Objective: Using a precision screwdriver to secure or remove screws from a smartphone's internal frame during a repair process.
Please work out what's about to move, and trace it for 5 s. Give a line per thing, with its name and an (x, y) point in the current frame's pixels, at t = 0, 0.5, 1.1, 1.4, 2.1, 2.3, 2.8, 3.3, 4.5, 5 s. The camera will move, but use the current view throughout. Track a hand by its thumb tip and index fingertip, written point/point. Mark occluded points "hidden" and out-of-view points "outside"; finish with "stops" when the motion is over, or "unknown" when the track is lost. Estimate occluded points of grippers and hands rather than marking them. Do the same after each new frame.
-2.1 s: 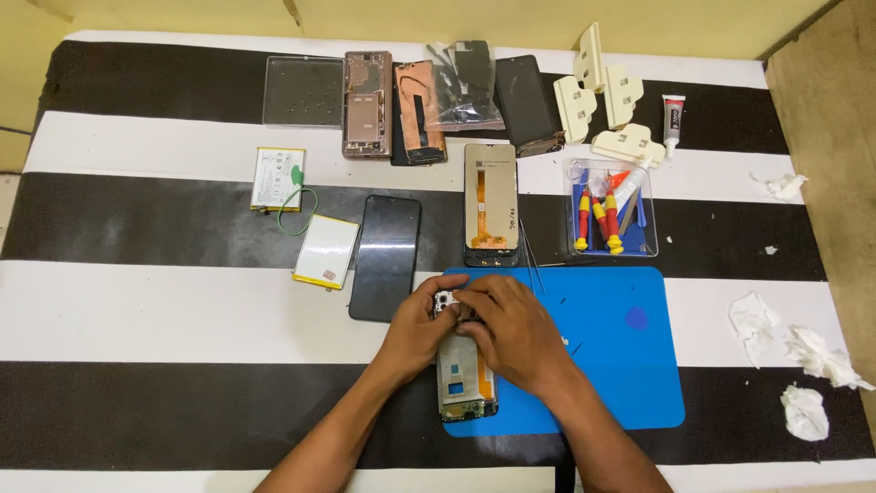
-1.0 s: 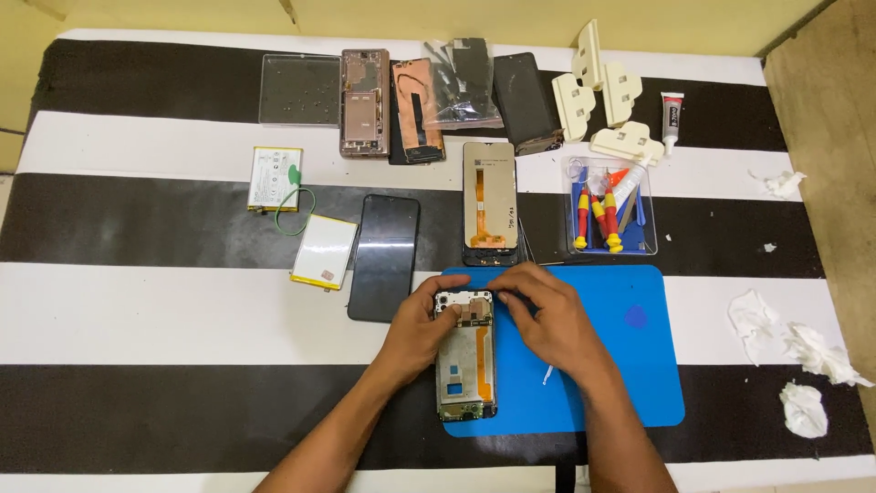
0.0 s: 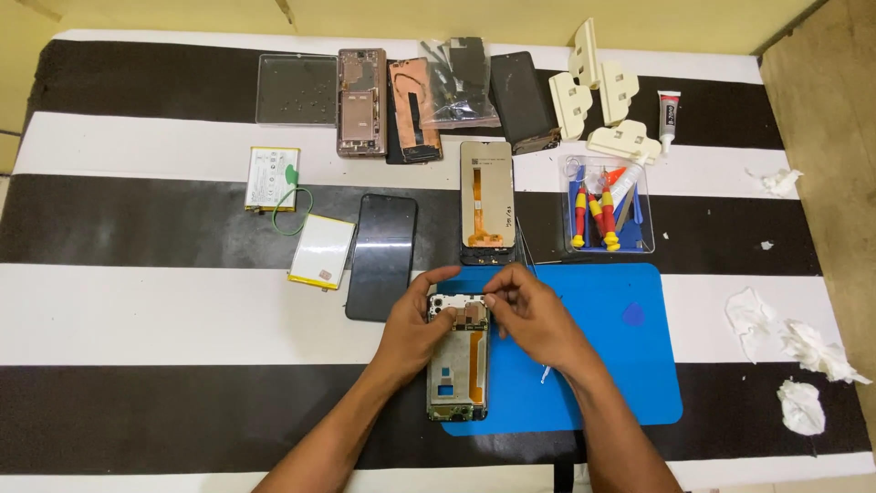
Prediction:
left hand: (452, 311)/(459, 266) (450, 311)/(458, 267) (438, 317)/(464, 272) (437, 315)/(467, 286) (435, 306)/(456, 275) (438, 306)/(462, 271) (451, 311)/(450, 289) (447, 312)/(440, 294) (456, 306)/(453, 289) (461, 299)/(455, 288)
right hand: (491, 299)/(487, 291) (492, 298)/(484, 290) (492, 298)/(473, 285) (495, 293)/(474, 282) (461, 323)/(461, 288) (460, 321)/(460, 287) (462, 319)/(459, 289) (463, 320)/(457, 295) (525, 305)/(524, 286) (520, 343)/(524, 326)

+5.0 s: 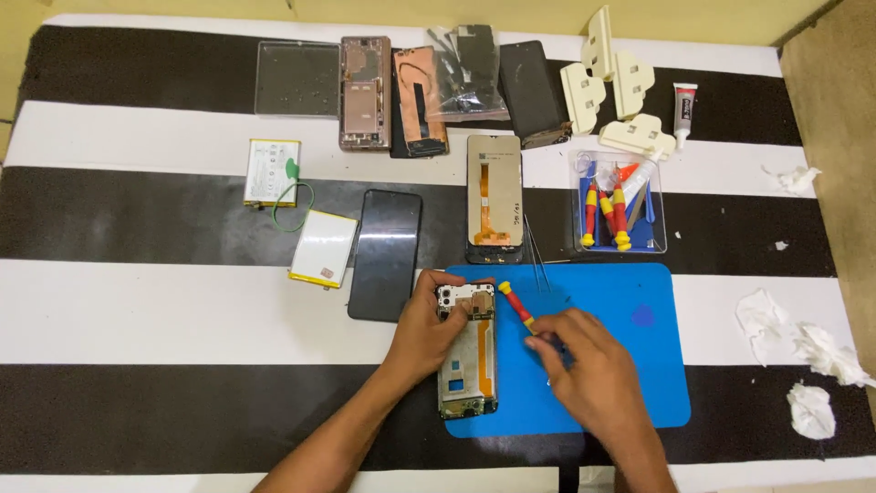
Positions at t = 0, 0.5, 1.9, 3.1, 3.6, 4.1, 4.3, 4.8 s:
metal tweezers: (535, 252) (535, 252) (488, 271) (561, 268) (572, 261) (513, 283) (594, 253) (564, 271)
red and yellow precision screwdriver: (523, 312) (523, 312) (523, 312) (523, 312) (548, 316) (559, 328) stops
right hand: (528, 345)/(532, 327) (581, 346)/(578, 330) (468, 284)/(473, 273) (544, 290)/(540, 278) (550, 278)/(553, 264) (484, 290)/(493, 285) (563, 254)/(572, 249) (534, 278)/(538, 268)

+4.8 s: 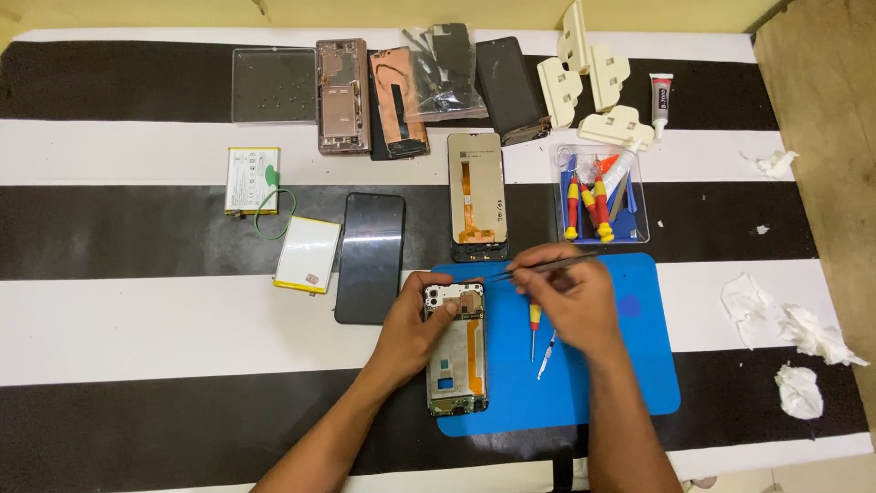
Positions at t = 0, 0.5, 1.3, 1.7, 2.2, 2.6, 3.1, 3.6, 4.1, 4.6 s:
metal tweezers: (545, 266) (533, 277) (532, 281) (532, 280) (540, 275) (552, 271) (631, 241) (519, 282) (510, 288) (508, 287)
right hand: (518, 273)/(521, 263) (505, 277)/(503, 271) (506, 284)/(502, 285) (507, 284)/(504, 281) (517, 282)/(517, 276) (533, 282)/(529, 276) (601, 240)/(605, 234) (496, 281)/(496, 277) (486, 286)/(484, 285) (485, 288)/(483, 286)

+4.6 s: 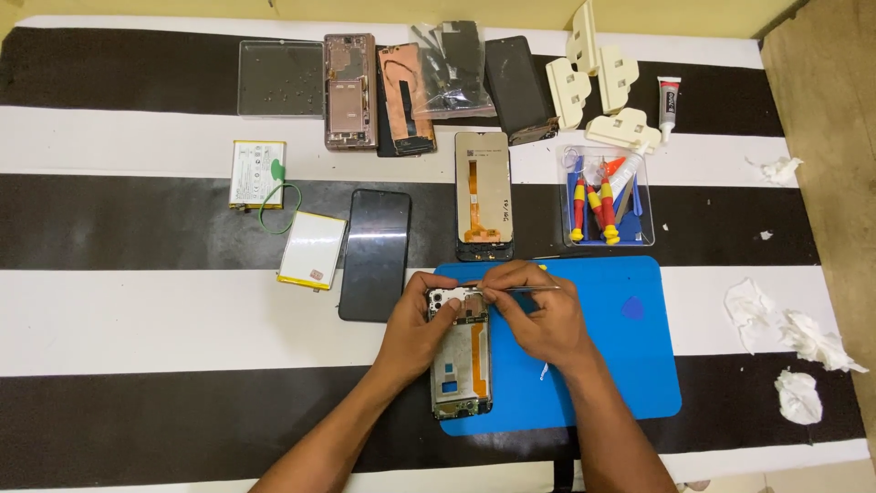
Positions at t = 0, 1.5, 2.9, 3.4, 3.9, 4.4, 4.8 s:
opened smartphone frame with orange flex cable: (460, 352) (455, 351) (455, 349) (456, 354) (453, 364) (453, 368) (452, 374)
metal tweezers: (515, 288) (524, 289) (535, 272) (530, 272) (532, 289) (533, 300) (534, 316)
left hand: (453, 300)/(453, 287) (451, 298)/(447, 294) (458, 294)/(455, 290) (451, 289)/(454, 285) (457, 297)/(456, 300) (457, 308)/(452, 312) (449, 318)/(443, 322)
right hand: (491, 287)/(490, 285) (502, 286)/(499, 286) (509, 279)/(514, 272) (505, 279)/(511, 270) (502, 299)/(508, 288) (505, 312)/(512, 302) (502, 330)/(512, 319)

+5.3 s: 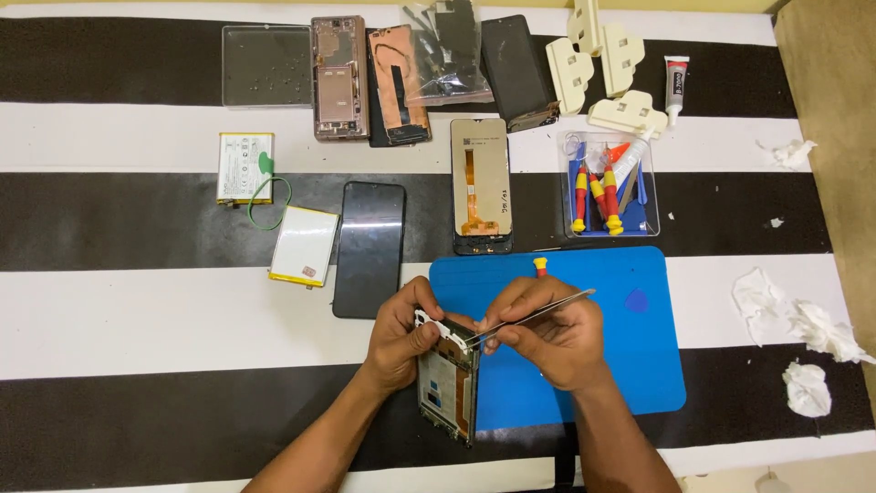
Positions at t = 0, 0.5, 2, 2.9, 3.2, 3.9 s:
opened smartphone frame with orange flex cable: (446, 377) (447, 374) (448, 355) stops
metal tweezers: (532, 315) (532, 312) (542, 277) (506, 290) stops
left hand: (441, 319)/(437, 321) (445, 316)/(438, 319) (449, 297)/(440, 295) (451, 302)/(458, 286) stops
right hand: (499, 331)/(507, 321) (499, 327)/(508, 317) (513, 292)/(525, 274) (480, 291)/(489, 289) (476, 286)/(484, 287) (470, 297)/(479, 291)

